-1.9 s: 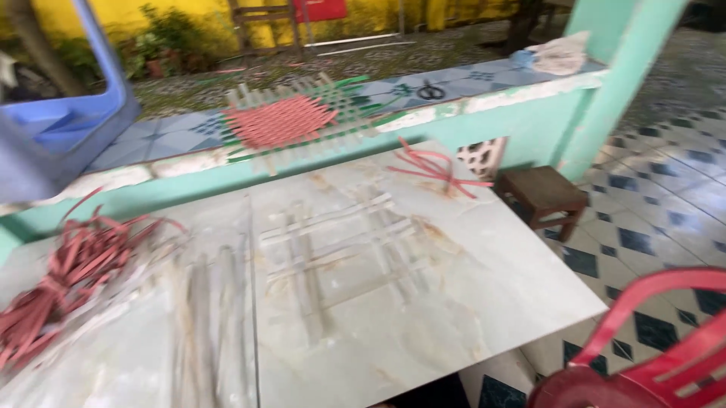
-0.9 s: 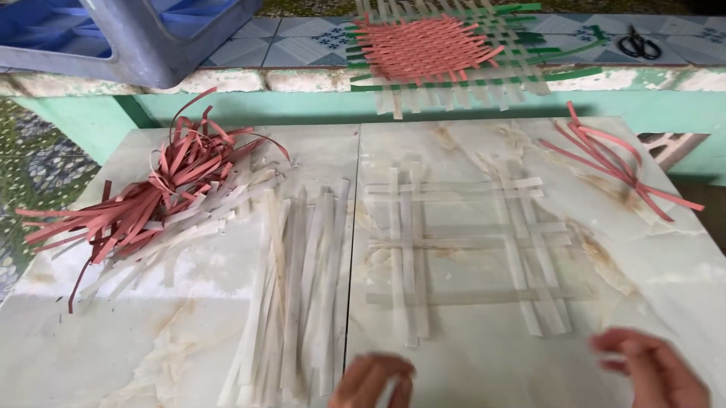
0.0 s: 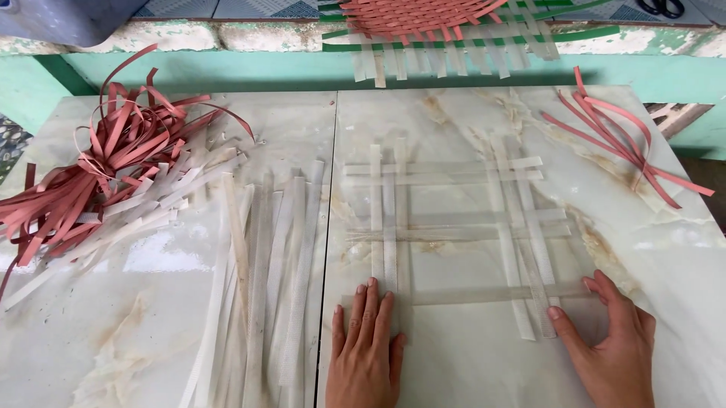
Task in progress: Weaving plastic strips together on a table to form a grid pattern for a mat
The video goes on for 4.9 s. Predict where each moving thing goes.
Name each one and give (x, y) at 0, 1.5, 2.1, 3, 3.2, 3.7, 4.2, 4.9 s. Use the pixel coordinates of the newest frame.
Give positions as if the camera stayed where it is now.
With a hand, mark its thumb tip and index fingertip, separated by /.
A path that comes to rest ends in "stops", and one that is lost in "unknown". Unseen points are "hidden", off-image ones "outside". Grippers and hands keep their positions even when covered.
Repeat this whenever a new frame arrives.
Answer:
left hand: (401, 335)/(391, 295) (537, 335)/(534, 280) (538, 335)/(545, 298) (535, 341)/(546, 301) (534, 337)/(544, 302) (533, 337)/(540, 299) (541, 342)/(547, 294) (387, 357)/(386, 323)
right hand: (555, 315)/(596, 273) (572, 333)/(567, 308) (569, 336)/(564, 310) (539, 216)/(542, 212) (527, 199)/(531, 204) (523, 196)/(528, 198) (569, 186)/(563, 190) (561, 359)/(575, 338)

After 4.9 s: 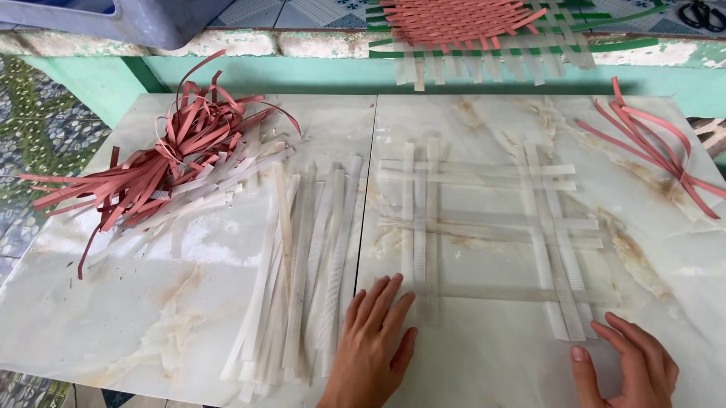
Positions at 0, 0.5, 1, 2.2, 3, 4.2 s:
left hand: (413, 328)/(414, 297) (404, 309)/(411, 292) (406, 308)/(413, 289) (412, 327)/(408, 286) (405, 328)/(407, 287) (399, 234)/(400, 182)
right hand: (581, 345)/(595, 327) (454, 309)/(445, 289) (452, 304)/(446, 287) (433, 323)/(422, 302) (426, 294)/(435, 239) (425, 296)/(444, 231)

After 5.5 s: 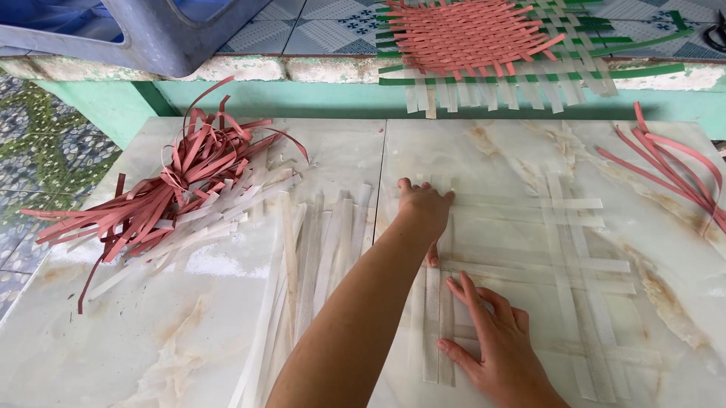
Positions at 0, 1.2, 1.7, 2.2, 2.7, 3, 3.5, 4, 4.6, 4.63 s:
translucent white plastic strip: hidden hidden hidden hidden hidden hidden (277, 297) (281, 306) outside outside
left hand: (431, 264)/(450, 193) (413, 361)/(429, 246) (413, 365)/(431, 254) (411, 368)/(431, 255) (410, 376)/(429, 259) (399, 363)/(368, 230) (305, 372)/(278, 360) (284, 367)/(285, 367) outside outside
right hand: (440, 344)/(462, 274) (439, 345)/(461, 275) (438, 345)/(460, 276) (439, 346)/(459, 276) (441, 350)/(456, 281) (446, 353)/(461, 295) (465, 361)/(467, 323) outside/(479, 383) outside outside

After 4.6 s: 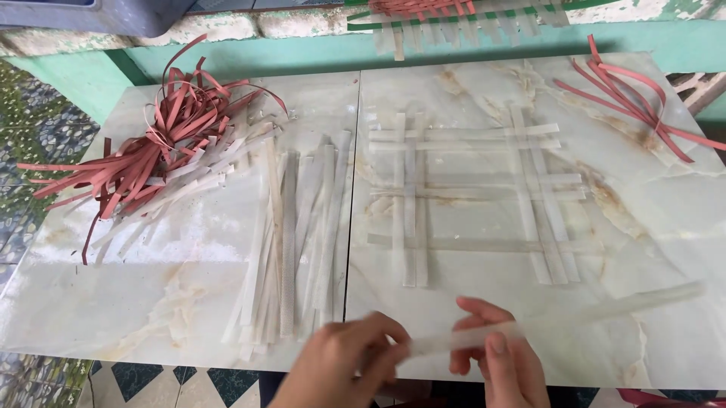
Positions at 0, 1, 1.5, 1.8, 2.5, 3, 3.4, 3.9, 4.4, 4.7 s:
translucent white plastic strip: (542, 321) outside (684, 273) (684, 271) (685, 274) (683, 265) (681, 266) (682, 256) (647, 275) (560, 274)
left hand: (398, 345)/(400, 345) (555, 288)/(553, 267) (556, 290)/(553, 272) (555, 290)/(553, 271) (555, 291)/(550, 277) (532, 279)/(541, 272) (541, 271)/(543, 265) (536, 271)/(540, 269) (529, 266)/(536, 272) (526, 267)/(535, 274)
right hand: (494, 332)/(451, 330) outside/(723, 275) (688, 262)/(697, 255) (678, 263)/(683, 257) (671, 264)/(684, 264) (670, 258)/(681, 253) (666, 260)/(674, 256) (607, 252)/(615, 258) (701, 270)/(711, 276) (628, 273)/(625, 275)

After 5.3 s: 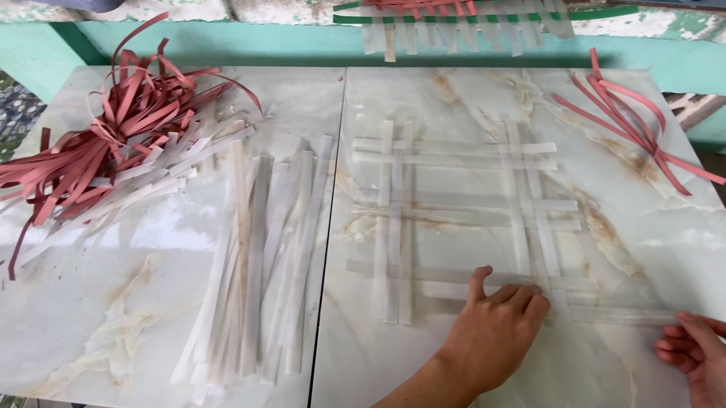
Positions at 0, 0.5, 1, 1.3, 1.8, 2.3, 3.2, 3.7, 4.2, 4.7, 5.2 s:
translucent white plastic strip: (551, 312) (559, 304) (532, 305) (543, 310) (523, 309) (523, 309) (524, 311) (525, 315) (524, 312) (525, 311) (515, 302)
left hand: (506, 316)/(528, 316) (505, 315)/(525, 312) (404, 319)/(413, 282) (397, 325)/(409, 278) (393, 330)/(417, 268) (397, 311)/(412, 275) (385, 316)/(409, 261) (385, 318)/(409, 257) (388, 320)/(414, 259) (391, 323)/(413, 253) (392, 324)/(416, 253)
right hand: (677, 311)/(680, 314) (678, 315)/(674, 321) (578, 313)/(584, 305) (427, 310)/(420, 289) (430, 318)/(414, 295) (422, 299)/(408, 289) (424, 317)/(407, 299) (429, 315)/(417, 308) (423, 323)/(414, 308) (427, 320)/(424, 307) (430, 319)/(427, 304)

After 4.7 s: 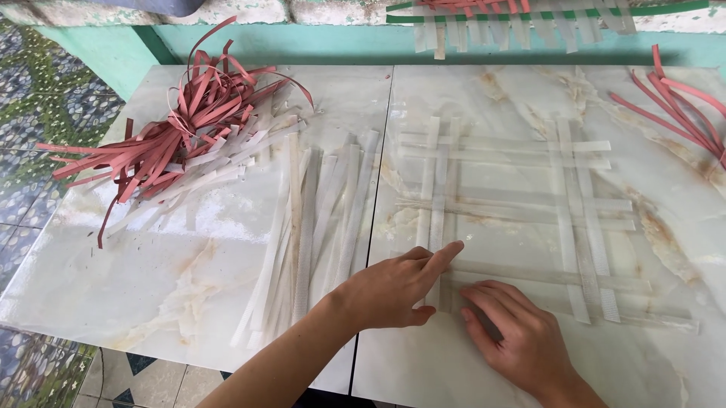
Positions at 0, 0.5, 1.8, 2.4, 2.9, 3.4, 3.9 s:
translucent white plastic strip: (569, 307) (559, 297) (519, 285) (503, 284) (499, 287) stops
left hand: (431, 311)/(456, 244) (432, 312)/(459, 245) (433, 313)/(461, 249) (533, 342)/(532, 298) (582, 321)/(593, 297) (590, 330)/(608, 300) (595, 339)/(611, 304)
right hand: (468, 309)/(465, 296) (471, 308)/(468, 293) (453, 318)/(460, 287) (627, 320)/(635, 297) (621, 329)/(616, 306) (622, 329)/(616, 308) (619, 326)/(615, 299)

